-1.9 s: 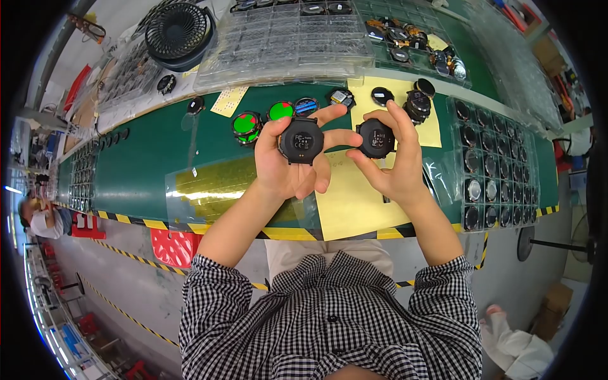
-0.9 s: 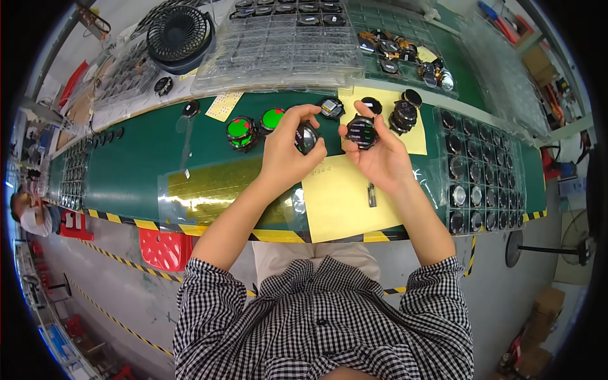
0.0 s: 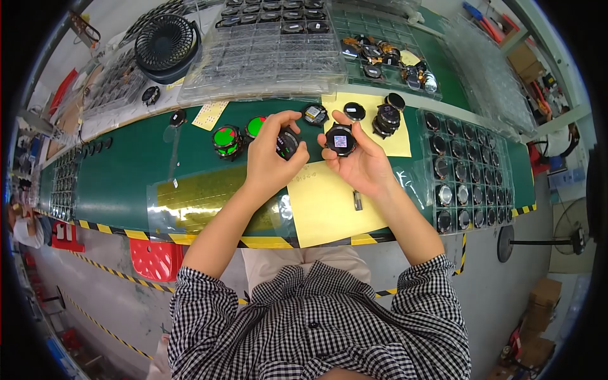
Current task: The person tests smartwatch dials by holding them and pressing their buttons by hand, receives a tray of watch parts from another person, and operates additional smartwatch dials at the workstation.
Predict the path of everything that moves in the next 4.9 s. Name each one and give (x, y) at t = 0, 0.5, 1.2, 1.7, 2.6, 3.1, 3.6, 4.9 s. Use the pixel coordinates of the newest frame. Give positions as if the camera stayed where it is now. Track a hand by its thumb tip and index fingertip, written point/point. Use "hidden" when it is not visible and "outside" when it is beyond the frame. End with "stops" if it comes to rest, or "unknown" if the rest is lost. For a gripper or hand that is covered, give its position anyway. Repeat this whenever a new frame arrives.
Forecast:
black smartwatch dial: (287, 143) (294, 142) (292, 139) (288, 133) (285, 131) (284, 131) (277, 142) (292, 138)
left hand: (301, 145)/(297, 115) (299, 135)/(298, 123) (292, 140)/(298, 118) (304, 142)/(296, 113) (302, 139)/(292, 111) (300, 141)/(291, 111) (298, 144)/(287, 125) (306, 154)/(297, 122)

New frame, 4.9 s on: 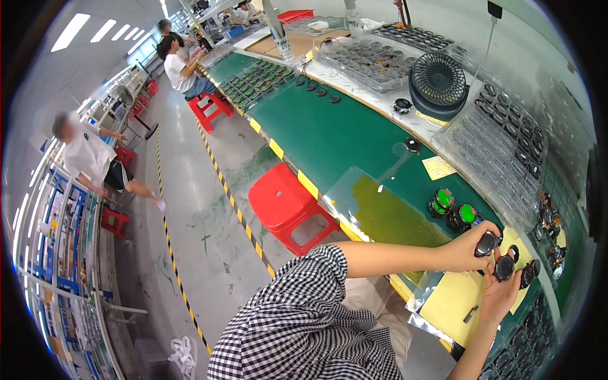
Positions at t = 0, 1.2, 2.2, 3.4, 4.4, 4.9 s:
black smartwatch dial: (486, 243) (482, 240) (486, 243) (488, 245) (498, 275) hidden
black smartwatch dial: (504, 268) (504, 269) (504, 270) (507, 268) (518, 285) hidden
left hand: (484, 261)/(497, 236) (487, 255)/(490, 238) (483, 259)/(495, 234) (488, 262)/(498, 232) (480, 284)/(513, 251) (479, 285)/(509, 263)
right hand: (521, 269)/(511, 249) (522, 269)/(512, 249) (524, 270)/(513, 250) (524, 271)/(514, 251) (508, 282)/(520, 269) unknown

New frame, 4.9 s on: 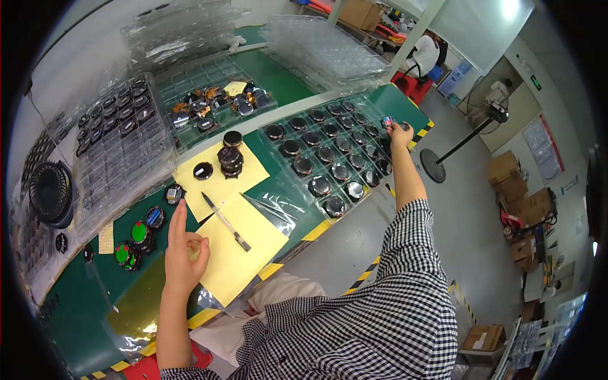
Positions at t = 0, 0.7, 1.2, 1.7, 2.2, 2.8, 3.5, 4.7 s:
black smartwatch dial: (404, 127) (311, 135) (174, 217) (172, 224) (171, 227) (177, 228) (186, 228) (184, 227)
left hand: (202, 241)/(182, 205) (202, 245)/(186, 210) (186, 238)/(159, 205) (187, 239)/(163, 207) (190, 240)/(156, 220) (193, 240)/(162, 229) (198, 240)/(175, 230) (195, 240)/(173, 214)
right hand: (392, 121)/(402, 120) (326, 125)/(306, 119) (180, 199)/(162, 206) (181, 214)/(162, 208) (181, 218)/(162, 208) (191, 225)/(174, 215) (194, 219)/(178, 217) (192, 206)/(174, 209)

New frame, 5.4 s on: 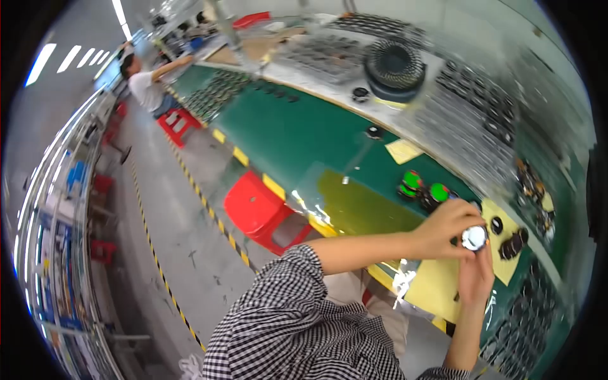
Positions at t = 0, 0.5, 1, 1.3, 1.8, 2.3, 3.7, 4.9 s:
black smartwatch dial: (474, 237) (474, 238) (474, 242) (471, 247) (473, 246) (484, 253) hidden hidden
left hand: (469, 259)/(482, 222) (466, 259)/(481, 224) (464, 258)/(479, 230) (462, 262)/(480, 237) (464, 263)/(484, 234) (467, 279)/(499, 248) (401, 274)/(411, 256) (173, 200)/(182, 188)

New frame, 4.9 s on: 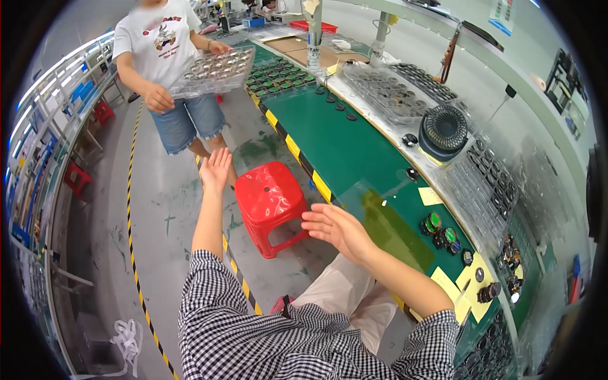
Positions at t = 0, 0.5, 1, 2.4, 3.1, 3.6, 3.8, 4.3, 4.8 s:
clear tray of watch parts: (215, 72) (215, 72) (297, 114) (331, 159) (335, 155) stops
green-screen smartwatch dial: (434, 220) (434, 220) (434, 220) (434, 220) (434, 220) (434, 220) (436, 221) (451, 234) (452, 265)
green-screen smartwatch dial: (450, 235) (450, 235) (450, 235) (450, 235) (450, 235) (450, 235) (451, 235) (471, 257) (467, 278)
left hand: (204, 156)/(216, 149) (215, 123)/(233, 110) (252, 153)/(271, 152) (261, 129)/(270, 141) (259, 148)/(267, 150) (419, 244)/(433, 209) (433, 240)/(443, 207) (456, 248)/(461, 225) (462, 265)/(463, 261)
right hand: (328, 207)/(313, 206) (301, 138)/(296, 145) (354, 133)/(350, 135) (389, 181)/(392, 182) (424, 241)/(430, 224) (445, 255)/(461, 227) (442, 246)/(457, 228) (462, 262)/(478, 246) (480, 274)/(473, 265)

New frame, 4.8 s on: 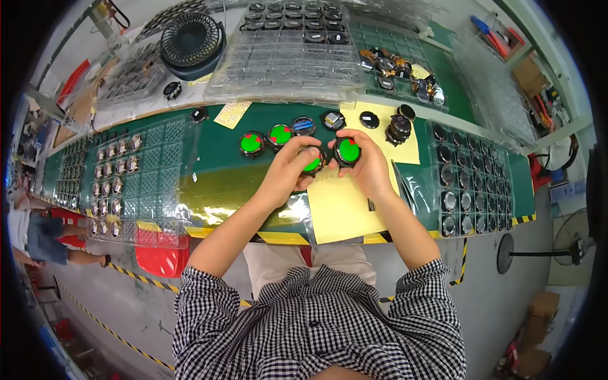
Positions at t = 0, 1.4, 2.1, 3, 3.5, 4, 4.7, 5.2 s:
green-screen smartwatch dial: (312, 161) (304, 147) (304, 145) hidden hidden hidden (307, 147) (309, 149)
green-screen smartwatch dial: (348, 151) (342, 147) (319, 170) (348, 147) (348, 142) (349, 141) (342, 142) (341, 145)
left hand: (317, 155)/(317, 145) (314, 157)/(307, 125) (310, 156)/(306, 126) (311, 161)/(310, 140) (311, 160)/(308, 141) (311, 161)/(308, 135) (319, 164)/(309, 128) (301, 157)/(312, 129)
right hand: (359, 134)/(339, 133) (337, 156)/(339, 126) (318, 186)/(316, 159) (337, 157)/(347, 130) (338, 152)/(347, 124) (338, 153)/(346, 124) (335, 156)/(341, 125) (347, 150)/(342, 125)

